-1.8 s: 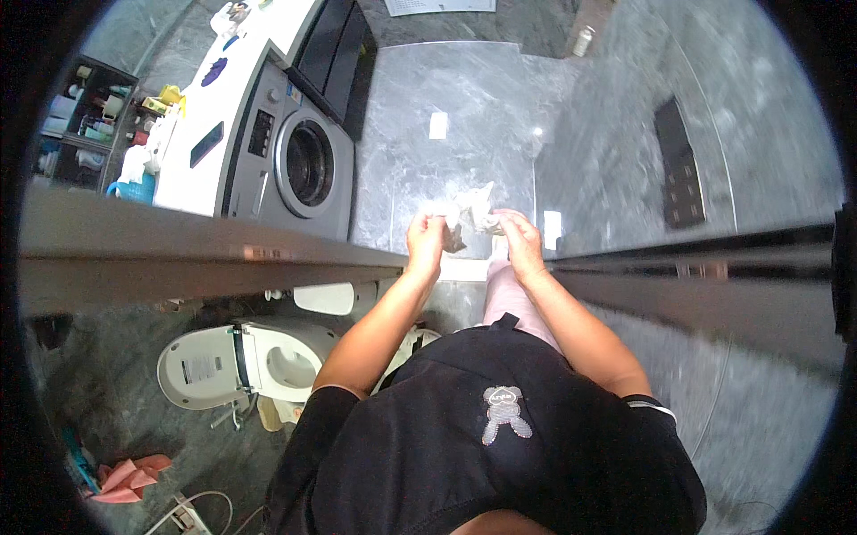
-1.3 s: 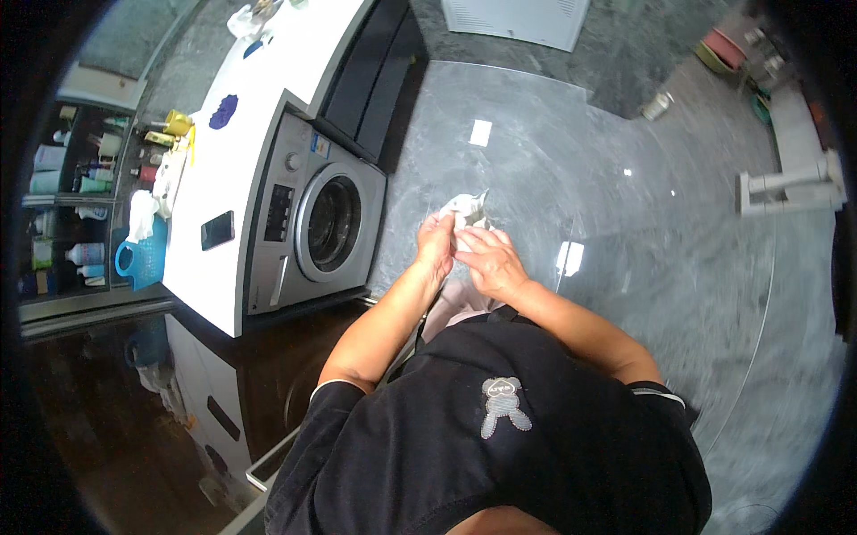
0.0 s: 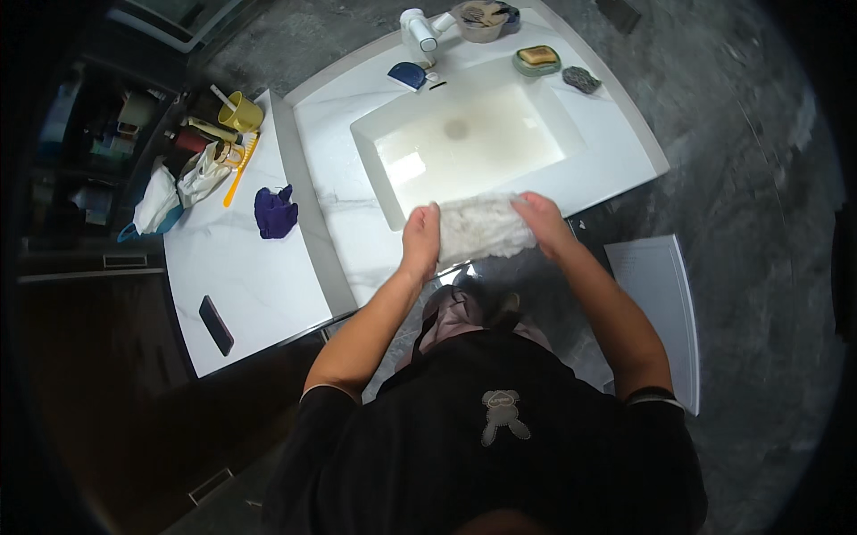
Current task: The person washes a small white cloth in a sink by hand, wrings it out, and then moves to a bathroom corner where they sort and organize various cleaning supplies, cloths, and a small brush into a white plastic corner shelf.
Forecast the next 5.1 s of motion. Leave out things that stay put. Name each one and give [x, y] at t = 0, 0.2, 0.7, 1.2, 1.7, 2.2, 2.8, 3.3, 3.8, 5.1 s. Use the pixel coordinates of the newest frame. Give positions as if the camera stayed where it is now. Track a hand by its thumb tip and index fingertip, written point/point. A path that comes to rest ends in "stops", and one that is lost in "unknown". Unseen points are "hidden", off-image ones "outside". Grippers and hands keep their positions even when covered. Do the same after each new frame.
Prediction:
small white cloth: [483, 227] [470, 169] [469, 155] [462, 165] [459, 154] [455, 144] [448, 162] [462, 156] [446, 171] [455, 179]
left hand: [433, 206]/[441, 218] [423, 153]/[431, 165] [463, 181]/[454, 155] [429, 172]/[428, 183] [435, 158]/[457, 161] [420, 167]/[430, 177] [435, 154]/[458, 155] [426, 158]/[442, 170] [435, 167]/[458, 165] [440, 187]/[437, 185]
right hand: [512, 203]/[507, 206] [494, 143]/[496, 145] [493, 166]/[485, 137] [484, 141]/[494, 131] [444, 164]/[447, 166] [484, 149]/[484, 148] [441, 179]/[439, 175] [481, 140]/[482, 142] [438, 186]/[440, 188] [458, 160]/[459, 154]

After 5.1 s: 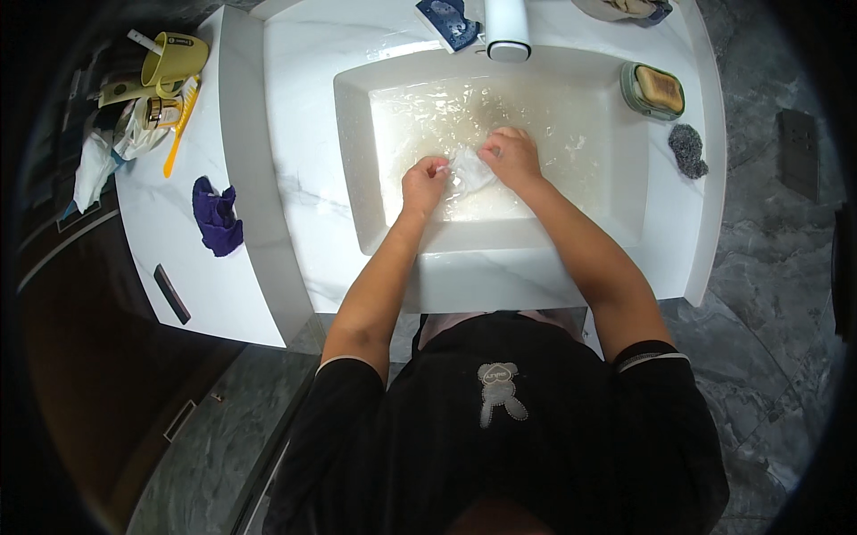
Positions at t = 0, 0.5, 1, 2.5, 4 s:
left hand: [447, 170]/[445, 164] [460, 178]/[452, 174] [453, 184]/[448, 178] [446, 160]/[449, 161] [461, 142]/[482, 153]
right hand: [483, 151]/[487, 142] [482, 147]/[483, 144] [484, 144]/[483, 136] [506, 153]/[501, 144] [441, 207]/[446, 204]

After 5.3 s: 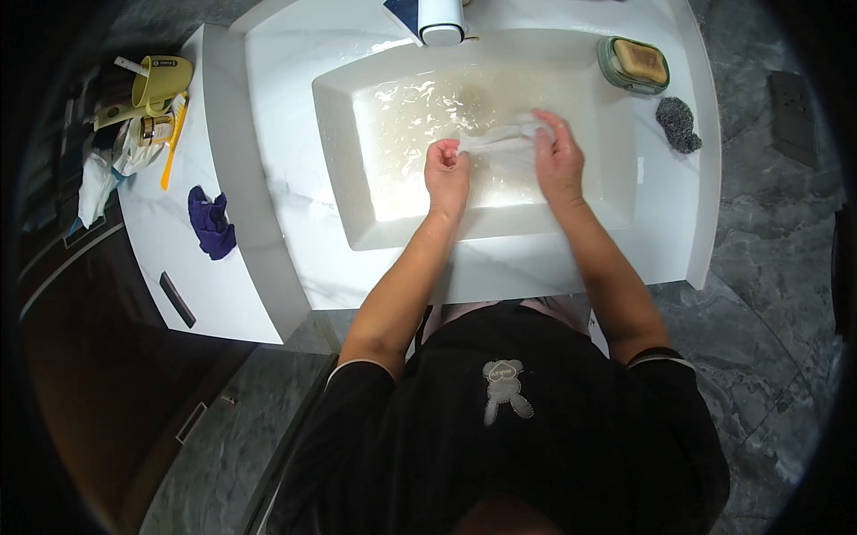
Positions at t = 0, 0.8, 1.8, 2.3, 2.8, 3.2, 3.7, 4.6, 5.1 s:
small white cloth: [502, 143] [485, 142] [462, 166] [488, 128] [465, 154] [469, 164] [476, 149] [483, 172] [495, 177]
left hand: [465, 160]/[454, 143] [468, 145]/[473, 149] [438, 143]/[459, 152] [424, 132]/[439, 135] [441, 133]/[468, 140] [451, 128]/[466, 138] [439, 151]/[451, 159] [475, 166]/[490, 164] [503, 180]/[493, 174]
right hand: [540, 135]/[535, 120] [495, 144]/[503, 144] [431, 214]/[431, 206] [529, 116]/[531, 119] [439, 190]/[444, 184] [461, 130]/[465, 129] [508, 159]/[510, 156] [474, 135]/[458, 135] [464, 117]/[462, 125]

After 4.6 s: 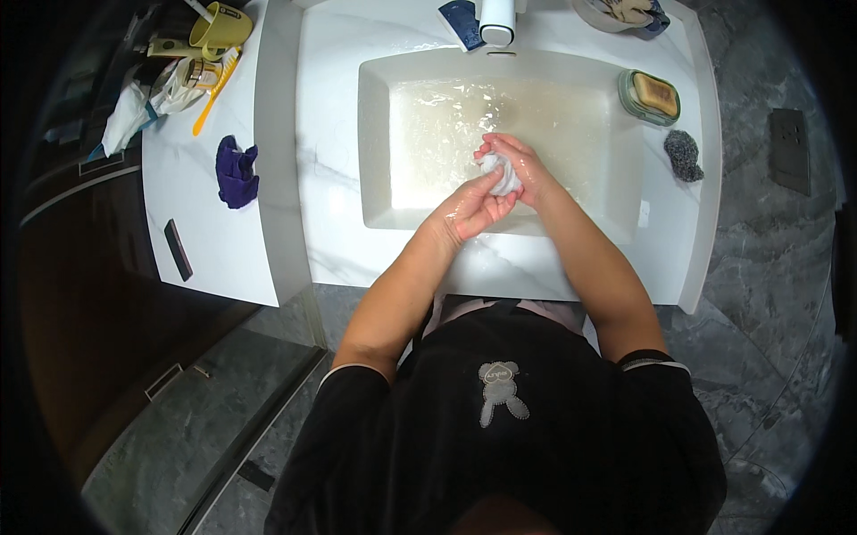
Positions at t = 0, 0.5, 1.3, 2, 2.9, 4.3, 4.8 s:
small white cloth: [501, 174] [510, 182] [511, 174] [512, 166] [369, 274] [235, 394] [214, 395]
left hand: [495, 165]/[509, 167] [517, 186]/[509, 180] [505, 166]/[501, 175] [503, 169]/[502, 168] [372, 291]/[360, 269] [236, 398]/[238, 393] [214, 402]/[214, 394]
right hand: [498, 139]/[483, 137] [491, 123]/[487, 130] [522, 158]/[488, 136] [512, 175]/[513, 175] [375, 280]/[378, 276] [228, 392]/[232, 391] [206, 393]/[212, 392]

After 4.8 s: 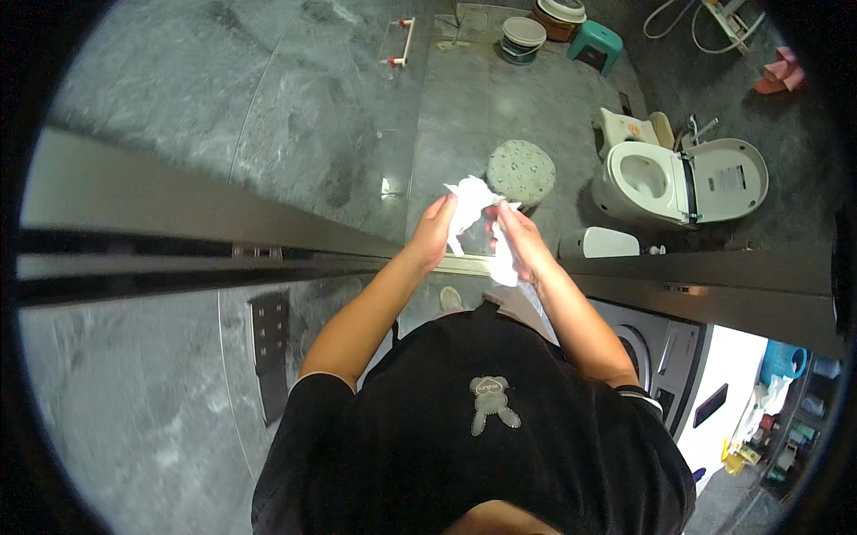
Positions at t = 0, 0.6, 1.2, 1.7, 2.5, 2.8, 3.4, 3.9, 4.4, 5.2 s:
small white cloth: [479, 217] [484, 112] [511, 35] outside outside outside outside outside outside outside
left hand: [454, 198]/[470, 199] [452, 94]/[464, 99] [478, 17]/[499, 25] outside outside outside outside outside outside outside
right hand: [498, 207]/[488, 214] [514, 117]/[513, 117] [557, 40]/[548, 44] outside outside [619, 6]/[617, 7] [637, 4]/[633, 4] outside outside [655, 8]/[664, 13]

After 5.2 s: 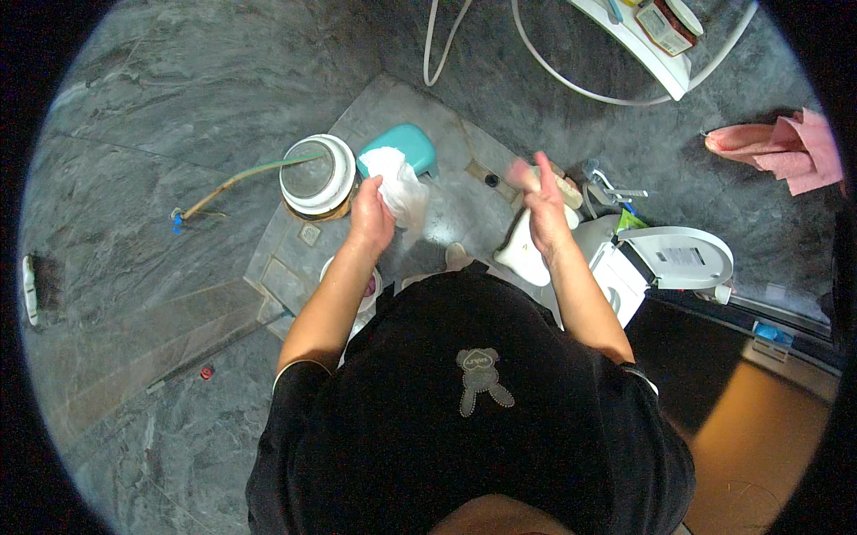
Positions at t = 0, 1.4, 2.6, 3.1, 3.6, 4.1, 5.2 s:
small white cloth: [398, 186] [386, 209] [443, 115] outside hidden hidden hidden
left hand: [376, 177]/[395, 166] [368, 194]/[388, 184] [436, 111]/[430, 115] [373, 42]/[376, 42] unknown
right hand: [529, 194]/[536, 157] [476, 193]/[471, 169] [439, 122]/[436, 129] outside unknown

